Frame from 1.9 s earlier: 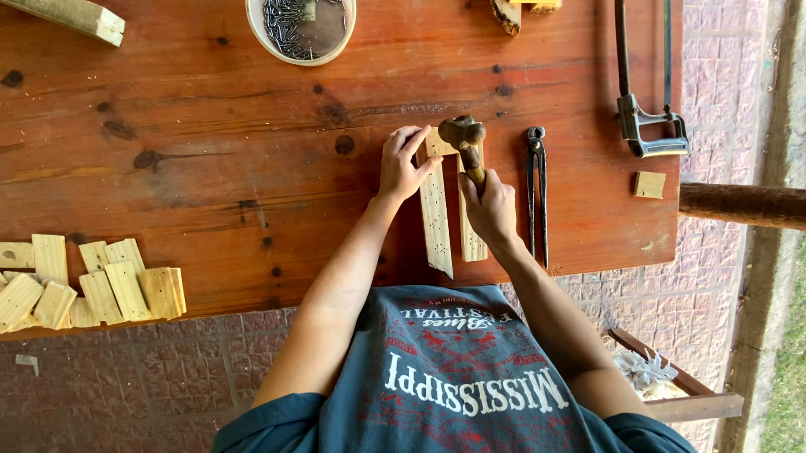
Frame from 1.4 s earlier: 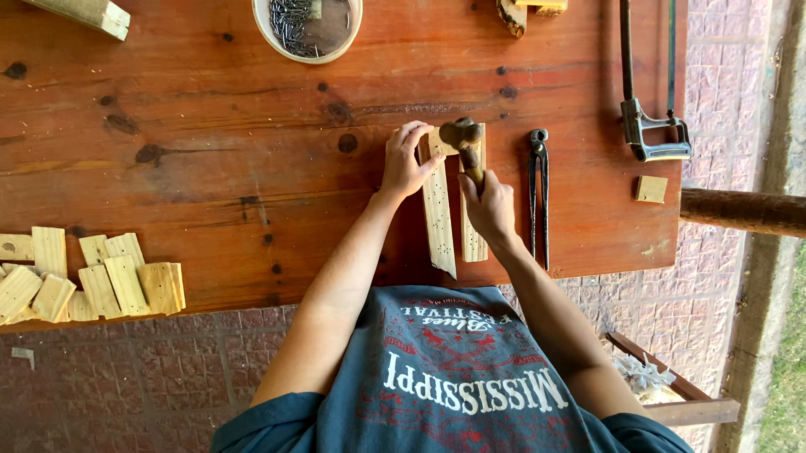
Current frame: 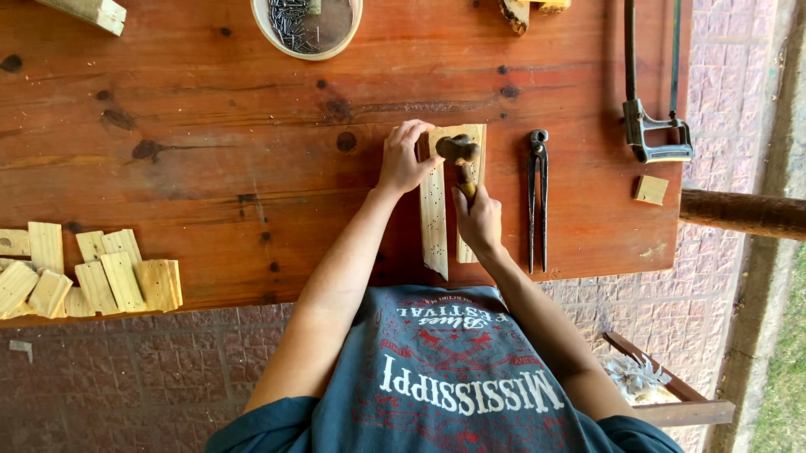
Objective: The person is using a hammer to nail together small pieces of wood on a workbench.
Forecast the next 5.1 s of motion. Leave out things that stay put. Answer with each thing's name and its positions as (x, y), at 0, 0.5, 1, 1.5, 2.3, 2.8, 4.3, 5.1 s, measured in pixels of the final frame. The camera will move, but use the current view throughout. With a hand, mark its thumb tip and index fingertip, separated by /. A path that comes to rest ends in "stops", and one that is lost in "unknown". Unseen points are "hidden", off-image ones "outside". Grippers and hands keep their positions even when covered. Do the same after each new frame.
ball-peen hammer with wooden handle: (466, 174) (461, 173) (469, 172) (468, 175) (464, 174) (488, 200) (494, 192) (470, 176)
right hand: (455, 188)/(469, 204) (452, 185)/(468, 199) (457, 185)/(471, 200) (453, 187)/(467, 198) (449, 187)/(465, 203) (457, 216)/(489, 220) (482, 204)/(492, 214) (466, 196)/(480, 202)

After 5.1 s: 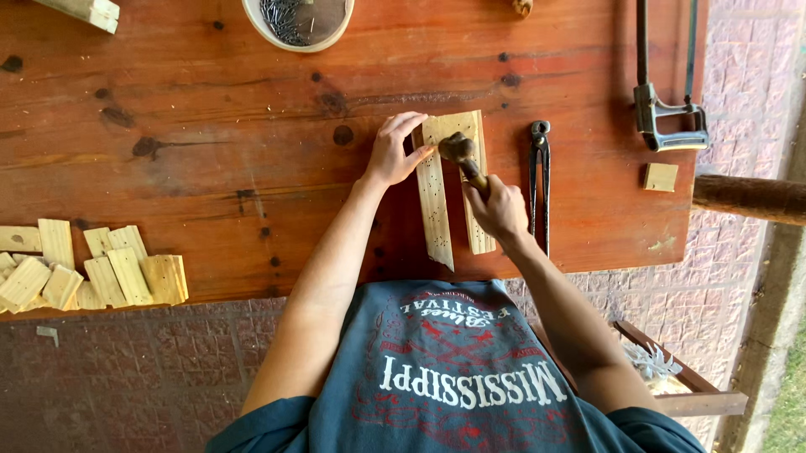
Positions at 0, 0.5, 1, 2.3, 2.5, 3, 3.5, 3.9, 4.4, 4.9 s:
ball-peen hammer with wooden handle: (470, 170) (459, 155) (463, 149) (480, 180) (482, 179) (479, 155) (478, 169) (477, 154) (487, 161) (459, 175)
left hand: (435, 145)/(428, 115) (431, 147)/(426, 116) (430, 145)/(425, 115) (435, 150)/(440, 119) (436, 151)/(441, 120) (436, 149)/(440, 120) (438, 147)/(439, 119) (440, 148)/(440, 119) (433, 150)/(429, 111) (434, 169)/(432, 112)
right hand: (465, 190)/(480, 197) (456, 173)/(472, 178) (459, 169)/(477, 173) (495, 192)/(495, 169) (499, 183)/(492, 163) (495, 160)/(491, 140) (494, 171)/(491, 152) (492, 157)/(492, 139) (478, 178)/(475, 184) (448, 191)/(440, 198)

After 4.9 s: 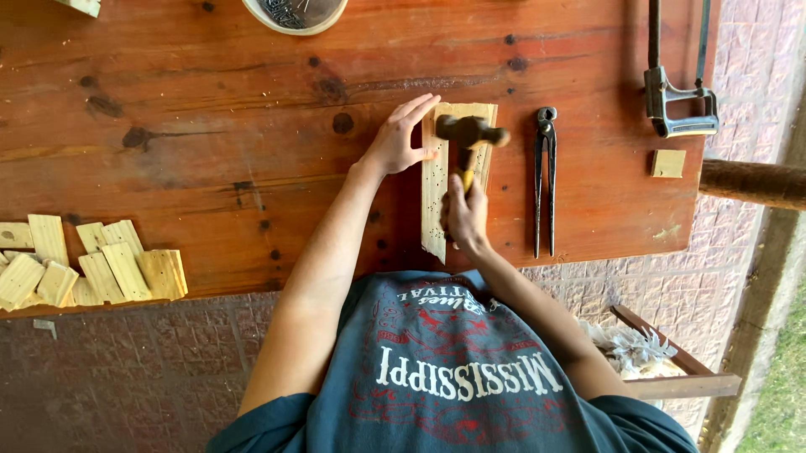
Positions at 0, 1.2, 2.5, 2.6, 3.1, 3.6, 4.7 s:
ball-peen hammer with wooden handle: (469, 161) (470, 155) (473, 166) (470, 162) (472, 159) (472, 144) (482, 143)
left hand: (443, 156)/(440, 96) (444, 137)/(441, 102) (437, 136)/(440, 99) (437, 136)/(440, 100) (438, 128)/(440, 96) (445, 120)/(439, 92) (435, 124)/(436, 91)
right hand: (458, 178)/(449, 185) (459, 164)/(451, 177) (461, 184)/(482, 194) (459, 179)/(479, 189) (462, 177)/(479, 188) (462, 167)/(482, 173) (474, 168)/(493, 172)

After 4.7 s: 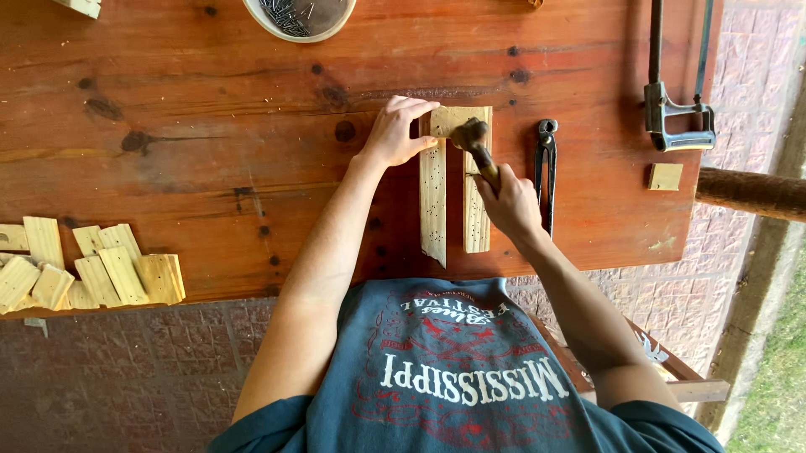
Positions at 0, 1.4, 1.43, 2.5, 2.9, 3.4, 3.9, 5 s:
ball-peen hammer with wooden handle: (482, 157) (468, 148) (471, 149) (467, 149) (500, 177) (504, 192) (532, 190) (583, 184)
left hand: (438, 138)/(439, 105) (433, 140)/(436, 104) (433, 139)/(436, 104) (432, 144)/(431, 96) (436, 141)/(437, 96) (445, 153)/(434, 99) (442, 146)/(438, 109) (523, 213)/(529, 189)
right hand: (475, 182)/(492, 186) (459, 173)/(478, 176) (464, 174)/(483, 178) (454, 170)/(472, 174) (469, 198)/(496, 204) (471, 214)/(505, 213) (533, 205)/(534, 207) (571, 195)/(598, 185)

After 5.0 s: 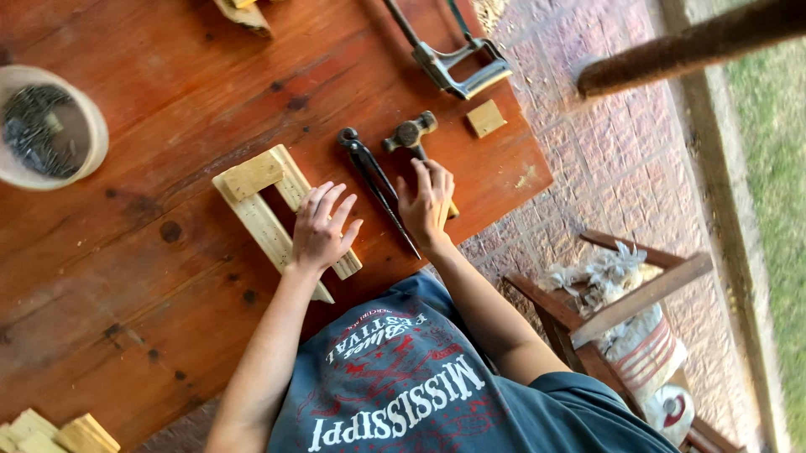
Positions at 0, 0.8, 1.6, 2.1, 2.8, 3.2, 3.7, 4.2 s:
thin pale wooden slat with nail holes: outside outside outside outside (38, 444) (124, 357) (291, 238) (286, 186)
left hand: (363, 219)/(354, 195) (192, 321)/(192, 318) (137, 428)/(128, 431) outside outside (108, 408)/(70, 401) (262, 281)/(238, 264) (252, 224)/(230, 207)
right hand: (400, 178)/(413, 159) (225, 291)/(222, 281) (133, 387)/(132, 383) outside (23, 441)/outside (131, 373)/(103, 360) (318, 250)/(311, 232) (310, 194)/(301, 175)

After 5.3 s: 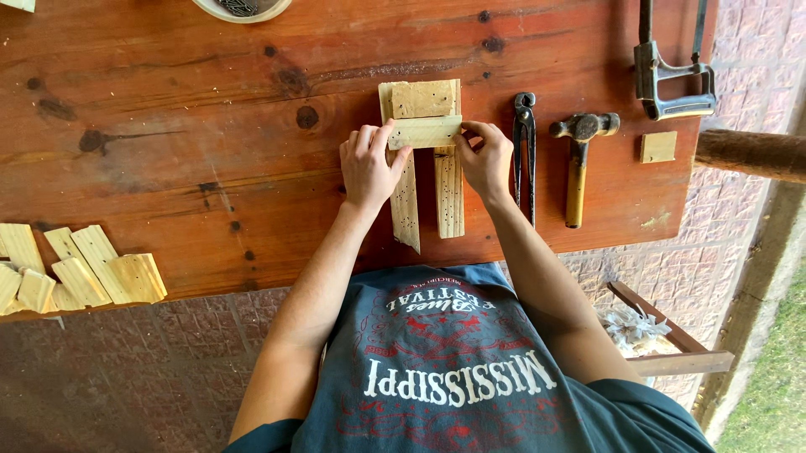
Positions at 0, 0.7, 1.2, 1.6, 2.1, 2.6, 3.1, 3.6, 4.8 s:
thin pale wooden slat with nail holes: (424, 132) (426, 136) (439, 140) (439, 140) (439, 140) (439, 140) (439, 140) (439, 140) (422, 123)
small metal nails: hidden hidden hidden hidden hidden hidden outside outside (459, 136)
left hand: (410, 147)/(393, 125) (398, 141)/(381, 117) (310, 81)/(292, 66) (294, 73)/(281, 62) (289, 68)/(280, 57) (293, 70)/(285, 61) (296, 72)/(286, 61) (302, 76)/(289, 63) (450, 144)/(456, 133)
right hand: (457, 136)/(463, 123) (448, 139)/(446, 129) (360, 113)/(353, 103) (281, 35)/(271, 23) outside outside outside outside (465, 136)/(461, 133)

